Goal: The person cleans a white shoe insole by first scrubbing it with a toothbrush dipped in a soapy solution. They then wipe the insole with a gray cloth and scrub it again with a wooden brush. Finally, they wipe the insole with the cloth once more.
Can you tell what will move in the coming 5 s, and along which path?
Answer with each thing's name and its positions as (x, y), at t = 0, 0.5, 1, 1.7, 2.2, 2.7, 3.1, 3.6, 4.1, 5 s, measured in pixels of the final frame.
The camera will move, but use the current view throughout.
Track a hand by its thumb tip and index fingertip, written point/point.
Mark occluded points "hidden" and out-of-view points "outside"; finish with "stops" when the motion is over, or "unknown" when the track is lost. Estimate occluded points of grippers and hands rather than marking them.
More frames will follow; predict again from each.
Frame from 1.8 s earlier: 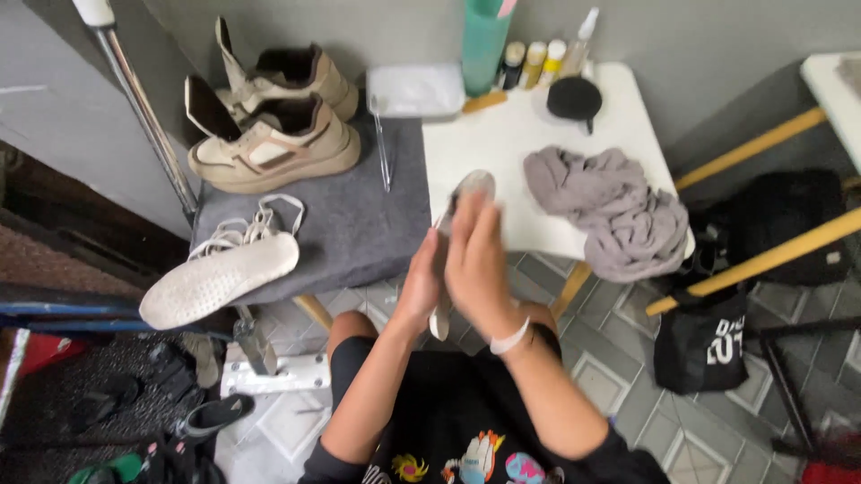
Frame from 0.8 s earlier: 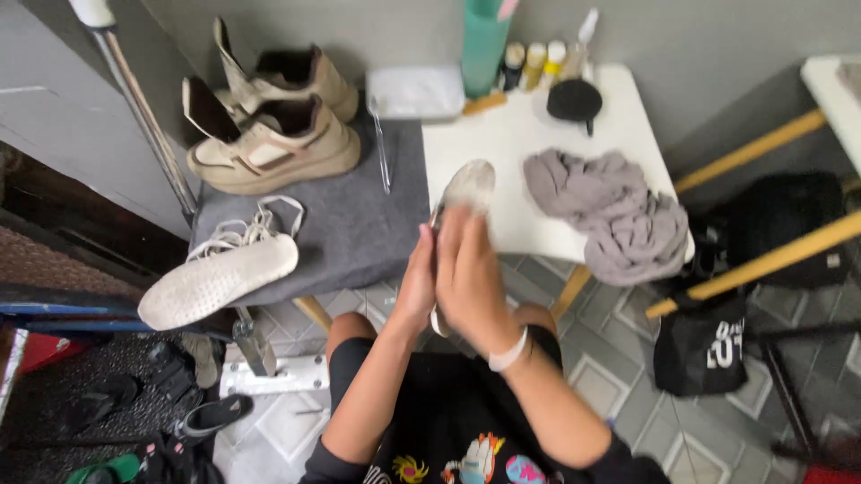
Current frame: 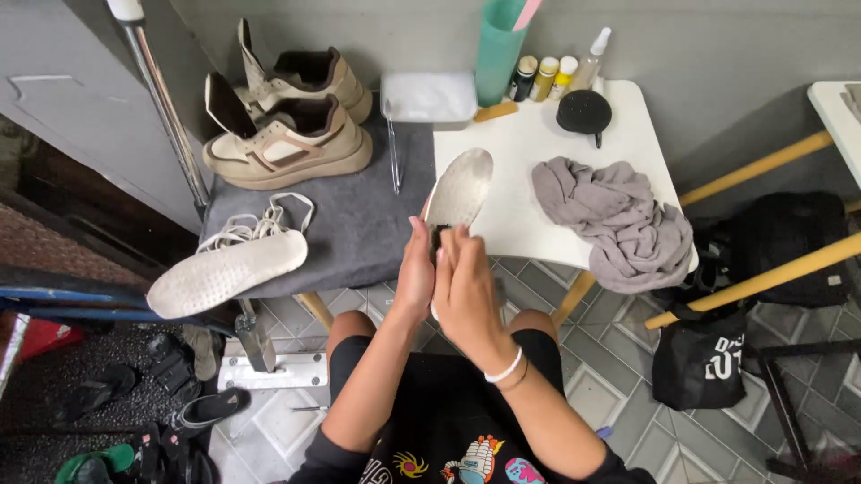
white shoe insole: (448, 226) (463, 246) (462, 239) (451, 228) (434, 215) (442, 213) (457, 215) (428, 207) (419, 202) (436, 207)
wooden brush with black bristles: (443, 245) (491, 201) (469, 200) (448, 234) (433, 259) (441, 245) (488, 173) (457, 226) (429, 273) (492, 225)
left hand: (420, 209)/(440, 195) (438, 221)/(452, 220) (438, 207)/(461, 209) (405, 201)/(452, 208) (405, 191)/(438, 196) (406, 192)/(429, 186) (432, 191)/(444, 186) (387, 192)/(429, 184) (379, 191)/(414, 183) (412, 182)/(436, 172)
right hand: (440, 255)/(450, 245) (489, 190)/(503, 181) (466, 203)/(479, 192) (450, 262)/(456, 248) (424, 274)/(435, 267) (438, 252)/(448, 238) (490, 174)/(503, 155) (455, 242)/(454, 233) (426, 289)/(425, 274) (489, 216)/(496, 204)

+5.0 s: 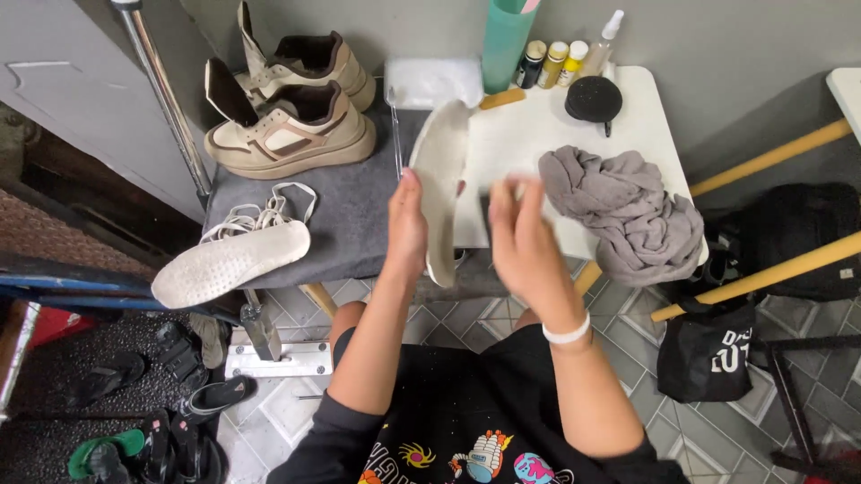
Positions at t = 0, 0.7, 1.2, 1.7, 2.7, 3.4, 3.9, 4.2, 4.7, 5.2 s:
white shoe insole: (440, 191) (446, 194) (436, 192) (453, 184) (436, 185) (433, 180) (439, 186) (443, 194) (435, 208) (456, 206)
wooden brush with black bristles: (498, 208) (499, 195) (445, 263) hidden hidden (444, 267) (434, 212) (479, 202) (447, 264) (455, 229)
left hand: (415, 164)/(439, 154) (412, 169)/(438, 165) (408, 165)/(437, 159) (425, 181)/(452, 170) (408, 152)/(431, 140) (400, 157)/(422, 148) (411, 163)/(438, 154) (407, 158)/(428, 150) (400, 173)/(425, 170) (424, 169)/(451, 166)
right hand: (494, 199)/(502, 187) (506, 179)/(510, 177) (447, 281)/(453, 272) (424, 210)/(440, 201) (470, 253)/(474, 251) (448, 279)/(443, 271) (426, 230)/(439, 217) (468, 195)/(484, 197) (446, 275)/(451, 254) (453, 215)/(463, 204)

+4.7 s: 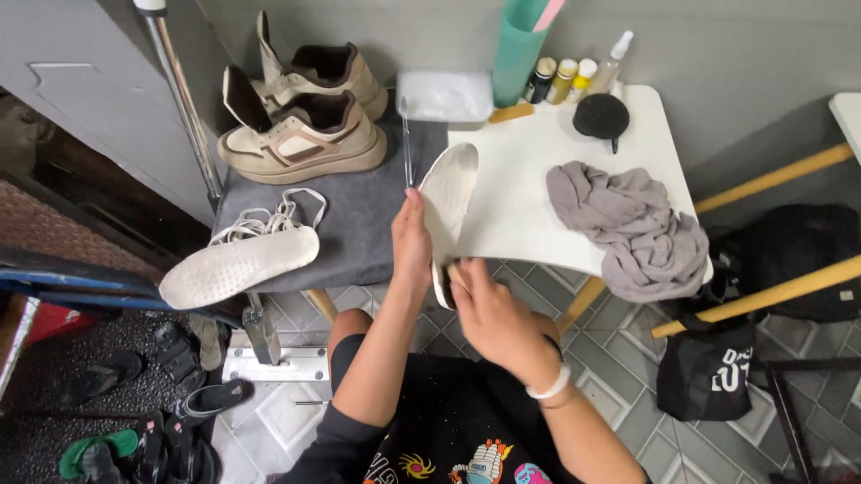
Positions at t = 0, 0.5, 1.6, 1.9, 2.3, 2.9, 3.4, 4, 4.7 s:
white shoe insole: (445, 222) (467, 220) (450, 222) (457, 228) (457, 222) (461, 225) (442, 230) (450, 228) (435, 230)
wooden brush with black bristles: (456, 277) (466, 243) (507, 282) (502, 268) (462, 187) (539, 213) (462, 272) (469, 279) (451, 270)
left hand: (413, 186)/(436, 184) (437, 183)/(463, 181) (406, 178)/(454, 180) (431, 186)/(480, 182) (428, 160)/(478, 156) (423, 169)/(483, 168) (403, 171)/(450, 170) (408, 180)/(447, 169) (394, 186)/(433, 172)
right hand: (455, 288)/(459, 267) (465, 230)/(474, 219) (513, 276)/(518, 253) (483, 278)/(515, 244) (471, 193)/(483, 171) (533, 204)/(543, 181) (468, 275)/(469, 265) (466, 286)/(472, 268) (447, 279)/(454, 254)

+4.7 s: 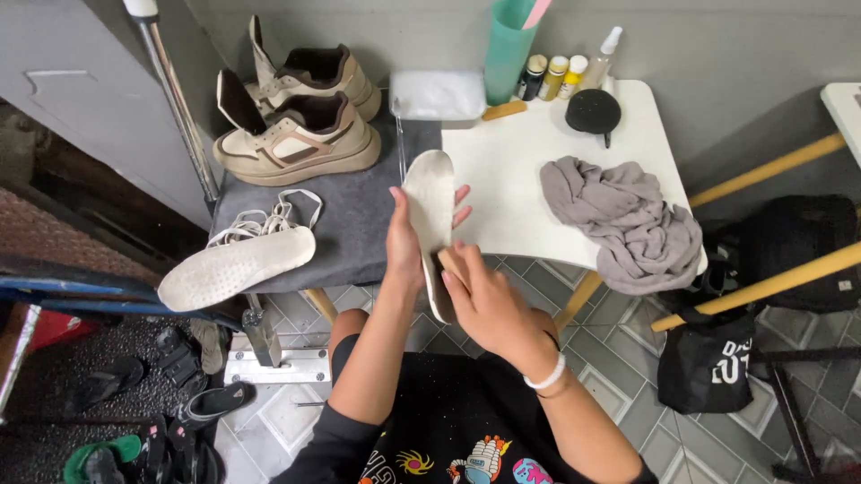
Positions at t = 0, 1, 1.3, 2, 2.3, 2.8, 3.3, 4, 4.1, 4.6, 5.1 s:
white shoe insole: (432, 231) (448, 236) (418, 214) (429, 209) (470, 229) (438, 228) (453, 228) (465, 229) (462, 236) (467, 233) (453, 240)
wooden brush with black bristles: (448, 270) (448, 210) (444, 285) (452, 289) (519, 167) (456, 280) (450, 234) (479, 204) (473, 234) (513, 282) (498, 278)
left hand: (391, 188)/(430, 174) (425, 181)/(460, 176) (378, 165)/(427, 160) (399, 138)/(442, 146) (447, 161)/(464, 162) (395, 169)/(432, 151) (419, 161)/(471, 168) (454, 159)/(476, 160) (442, 176)/(479, 176) (443, 172)/(452, 156) (456, 215)/(460, 187)
right hand: (444, 279)/(450, 255) (434, 218)/(447, 199) (454, 303)/(451, 283) (452, 303)/(457, 276) (510, 170)/(536, 139) (454, 297)/(454, 274) (442, 245)/(449, 216) (473, 210)/(484, 188) (466, 241)/(482, 215) (524, 267)/(524, 250) (456, 296)/(496, 244)

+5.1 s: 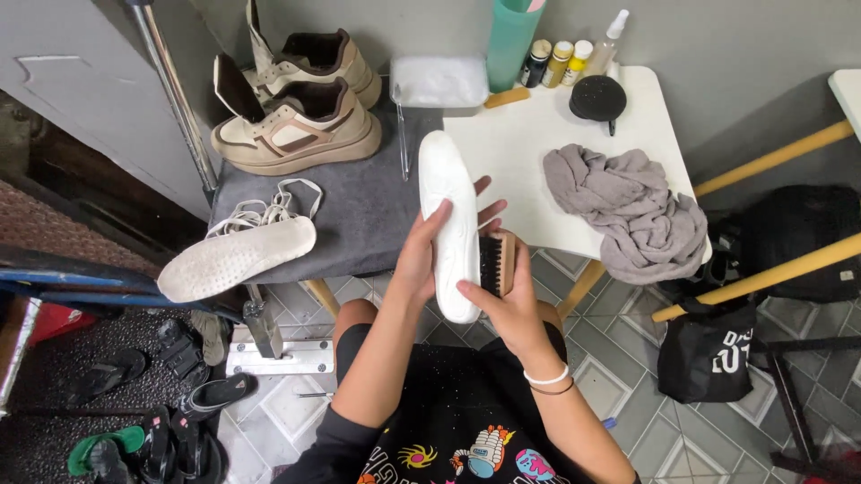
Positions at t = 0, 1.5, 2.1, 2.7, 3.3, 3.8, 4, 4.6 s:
white shoe insole: (451, 226) (435, 242) (448, 252) (429, 225) (434, 213) (452, 256) (432, 235) (432, 229)
wooden brush with black bristles: (496, 263) (449, 239) (490, 270) (433, 245) (436, 224) (459, 195) (450, 261) (435, 249)
left hand: (452, 200)/(457, 171) (408, 196)/(450, 188) (449, 224)/(447, 215) (385, 179)/(443, 181) (396, 179)/(453, 173) (429, 202)/(465, 195) (386, 198)/(445, 186) (384, 190)/(447, 179)
right hand: (454, 282)/(494, 230) (436, 251)/(439, 226) (490, 256)/(498, 230) (429, 264)/(427, 225) (427, 243)/(442, 211) (452, 205)/(469, 166) (445, 279)/(452, 245) (431, 268)/(435, 234)

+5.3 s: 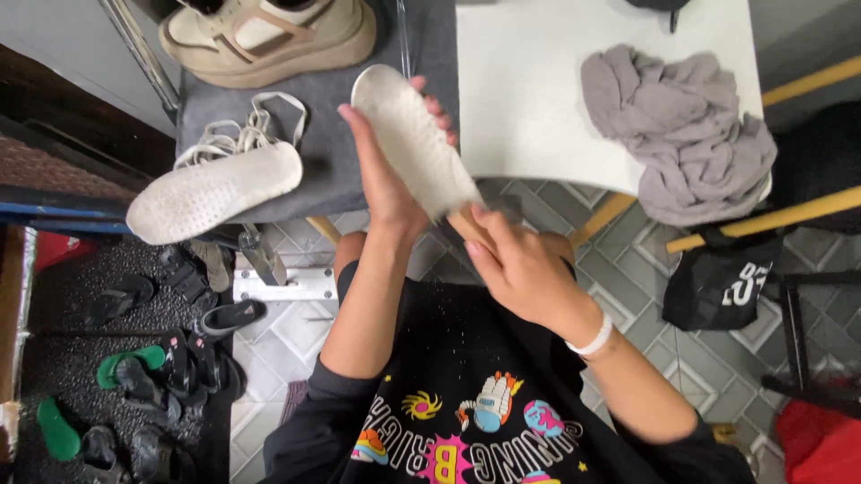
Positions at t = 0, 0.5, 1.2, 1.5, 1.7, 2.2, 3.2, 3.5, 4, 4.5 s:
white shoe insole: (418, 152) (431, 140) (442, 114) (407, 138) (385, 155) (391, 213) (516, 128) (556, 101) (574, 148) (595, 225)
wooden brush with black bristles: (470, 230) (452, 151) (466, 120) (510, 202) (540, 116) (495, 111) stops
gray cloth: (679, 132) (679, 132) (679, 132) (679, 132) (679, 132) (679, 132) (634, 132) (624, 136) (637, 146) (652, 129)
left hand: (341, 106)/(421, 85) (378, 106)/(444, 76) (406, 99)/(463, 72) (317, 87)/(383, 45) (291, 104)/(359, 60) (322, 178)/(389, 146) (531, 104)/(582, 108) (514, 43)/(592, 45) (588, 72)/(583, 69) (629, 95)/(623, 112)
right hand: (471, 246)/(474, 220) (442, 174)/(456, 125) (448, 146)/(475, 101) (505, 219)/(513, 210) (529, 133)/(555, 105) (756, 214)/(785, 208) (567, 157)/(557, 163) (573, 197)/(561, 201) (668, 169)/(654, 174) (610, 145)/(600, 148)

